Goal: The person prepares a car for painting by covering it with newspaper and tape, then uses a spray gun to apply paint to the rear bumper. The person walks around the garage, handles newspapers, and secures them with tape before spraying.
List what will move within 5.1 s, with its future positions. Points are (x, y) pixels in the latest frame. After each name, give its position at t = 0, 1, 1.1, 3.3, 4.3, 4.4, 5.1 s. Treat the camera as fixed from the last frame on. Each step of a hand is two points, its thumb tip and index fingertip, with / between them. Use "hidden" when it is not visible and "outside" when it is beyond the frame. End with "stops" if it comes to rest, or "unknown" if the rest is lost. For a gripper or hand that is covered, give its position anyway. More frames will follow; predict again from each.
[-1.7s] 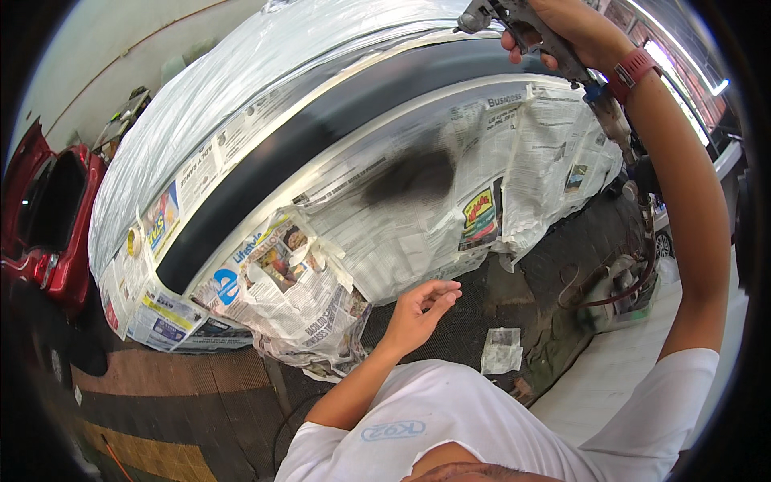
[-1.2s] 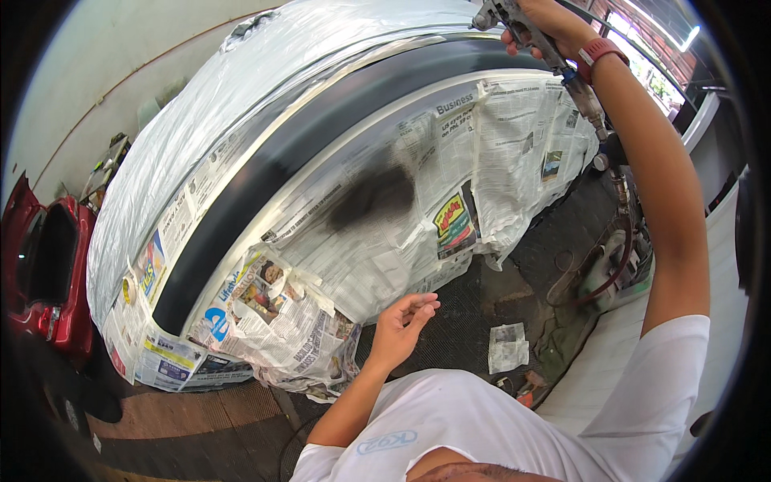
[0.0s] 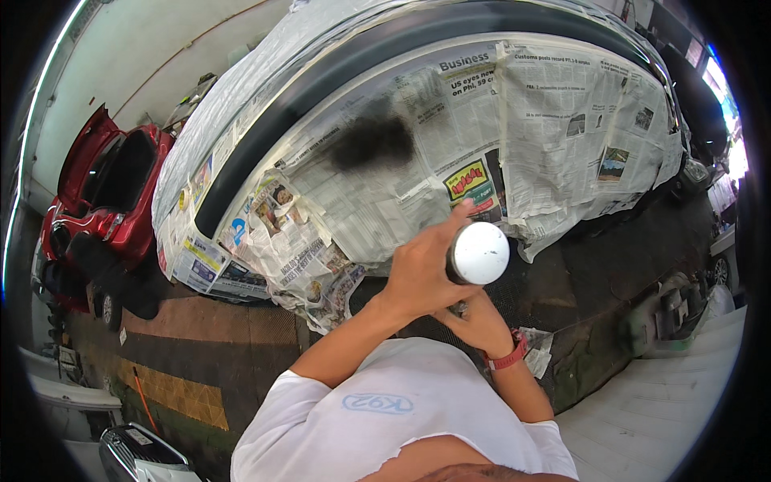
metal paint spray gun with cup and air hose: (472, 268) (441, 221) (421, 221) (255, 171) (294, 130) (300, 123) (479, 24)
left hand: (478, 280)/(467, 202) (430, 299)/(436, 300) (416, 297)/(416, 301) unknown
right hand: (436, 307)/(434, 278) (436, 250)/(428, 203) (412, 239)/(407, 200) (234, 158)/(271, 169) (278, 122)/(309, 142) (283, 113)/(315, 135) outside/(482, 33)

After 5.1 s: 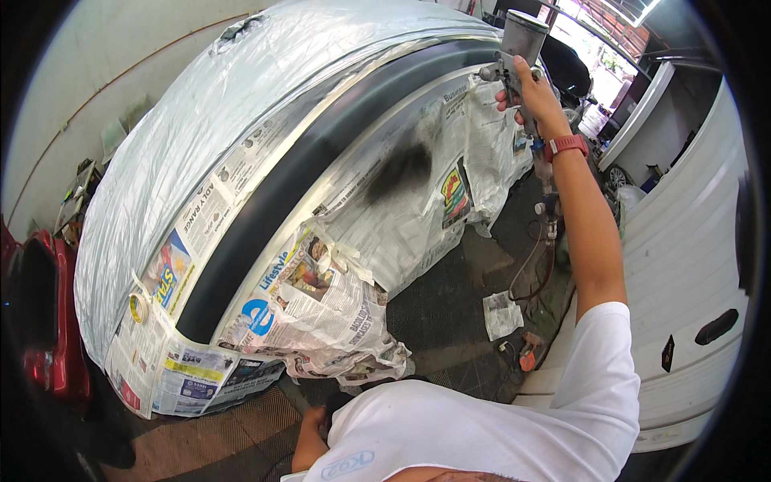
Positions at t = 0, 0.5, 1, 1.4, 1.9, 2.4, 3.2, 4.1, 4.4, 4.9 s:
metal paint spray gun with cup and air hose: (512, 75) (521, 43) (494, 31) (434, 57) (342, 91) (372, 43) (484, 14) (538, 48) (542, 63) (543, 73)
left hand: (323, 405)/(325, 415) (328, 406)/(328, 416) (332, 401)/(333, 412) (327, 396)/(329, 405) (326, 396)/(326, 404) (329, 395)/(328, 401) (329, 400)/(330, 407) stops
right hand: (517, 58)/(504, 78) (518, 26)/(512, 47) (485, 11)/(487, 37) (435, 35)/(440, 75) (334, 59)/(347, 109) (355, 22)/(378, 58) outside/(478, 25) (540, 31)/(532, 52) (551, 54)/(535, 68) (553, 65)/(536, 77)

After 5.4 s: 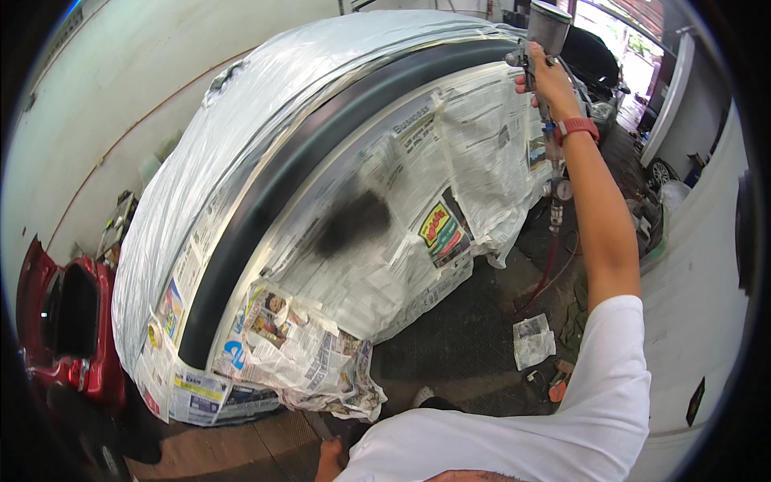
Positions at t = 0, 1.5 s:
metal paint spray gun with cup and air hose: (532, 59) (221, 327)
left hand: (339, 436)/(335, 437) (305, 428)/(307, 429)
right hand: (534, 44)/(525, 65) (211, 329)/(234, 332)

